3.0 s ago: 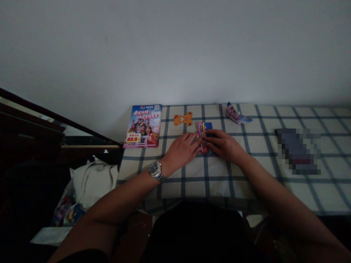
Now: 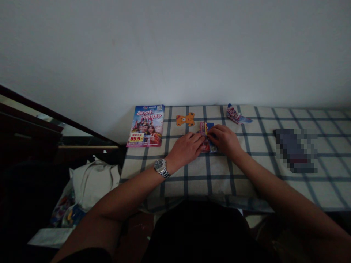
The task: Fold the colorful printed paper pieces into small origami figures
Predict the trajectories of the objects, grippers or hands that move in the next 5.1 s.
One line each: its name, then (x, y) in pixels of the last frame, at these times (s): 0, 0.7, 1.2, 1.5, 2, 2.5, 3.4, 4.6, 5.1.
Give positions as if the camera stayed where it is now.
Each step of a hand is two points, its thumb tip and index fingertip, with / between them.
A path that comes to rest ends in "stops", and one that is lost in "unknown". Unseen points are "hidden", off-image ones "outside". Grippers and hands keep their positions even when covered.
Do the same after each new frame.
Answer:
right hand: (209, 135)/(207, 136) (208, 129)/(207, 131) (207, 122)/(206, 123) (208, 122)/(207, 123) (208, 134)/(207, 134) (208, 142)/(206, 136) (209, 151)/(206, 138) (209, 146)/(207, 138) (211, 152)/(207, 138)

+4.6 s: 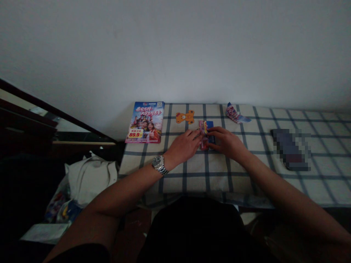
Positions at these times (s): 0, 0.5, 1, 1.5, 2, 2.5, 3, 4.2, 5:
colorful printed paper strip: (206, 135) (206, 135) (206, 136) (203, 137) (203, 136) (202, 133) (203, 132) (198, 132) (200, 132)
left hand: (200, 143)/(204, 135) (200, 144)/(204, 135) (204, 145)/(204, 136) (204, 146)/(204, 137) (204, 148)/(205, 138) (199, 144)/(201, 134) (199, 141)/(201, 137) (192, 132)/(190, 127) (199, 143)/(202, 137)
right hand: (208, 143)/(206, 136) (209, 150)/(206, 136) (211, 146)/(207, 140) (211, 139)/(207, 134) (210, 139)/(206, 131) (211, 139)/(207, 133) (213, 137)/(208, 134) (213, 136)/(212, 127) (209, 141)/(205, 137)

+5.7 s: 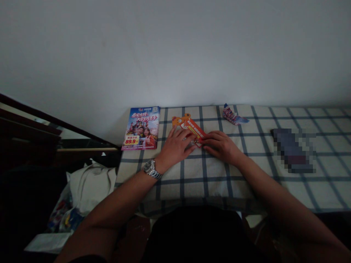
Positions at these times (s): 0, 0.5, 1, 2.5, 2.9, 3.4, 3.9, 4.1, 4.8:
colorful printed paper strip: (193, 131) (195, 132) (197, 142) (197, 138) stops
left hand: (196, 147)/(197, 137) (197, 149)/(198, 137) (200, 155)/(204, 143) (195, 147)/(196, 142) (195, 147)/(197, 141) (195, 146)/(197, 141) (196, 149)/(197, 142) (194, 146)/(197, 143) (194, 143)/(198, 138)
right hand: (205, 148)/(200, 145) (206, 145)/(202, 143) (207, 144)/(202, 140) (206, 146)/(205, 144) (205, 146)/(205, 145) (205, 146)/(204, 142) (208, 143)/(206, 142) (208, 144)/(205, 142) (206, 140)/(204, 140)

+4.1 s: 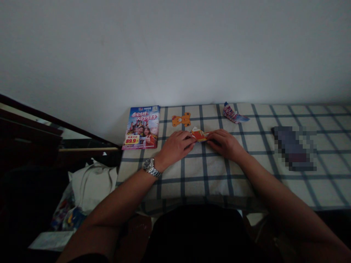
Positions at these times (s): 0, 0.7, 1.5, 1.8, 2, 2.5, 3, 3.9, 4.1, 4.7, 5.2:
colorful printed paper strip: (199, 136) (199, 138) (199, 136) (198, 140) (199, 140) (201, 142) stops
left hand: (194, 145)/(197, 142) (194, 142)/(198, 137) (197, 146)/(199, 139) (199, 149)/(201, 140) stops
right hand: (209, 143)/(206, 141) (206, 139)/(205, 138) (207, 142)/(202, 136) (205, 144)/(199, 135) (205, 144)/(199, 136) (205, 144)/(199, 136) (205, 144)/(199, 136) (203, 147)/(199, 136) stops

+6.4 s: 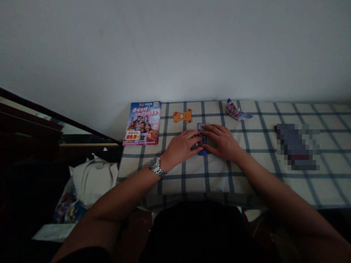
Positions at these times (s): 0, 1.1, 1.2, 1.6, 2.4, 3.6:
right hand: (204, 146)/(200, 133) (204, 144)/(200, 132) (205, 143)/(200, 132) (208, 137)/(205, 135) (206, 137)/(206, 137) (207, 152)/(204, 140)

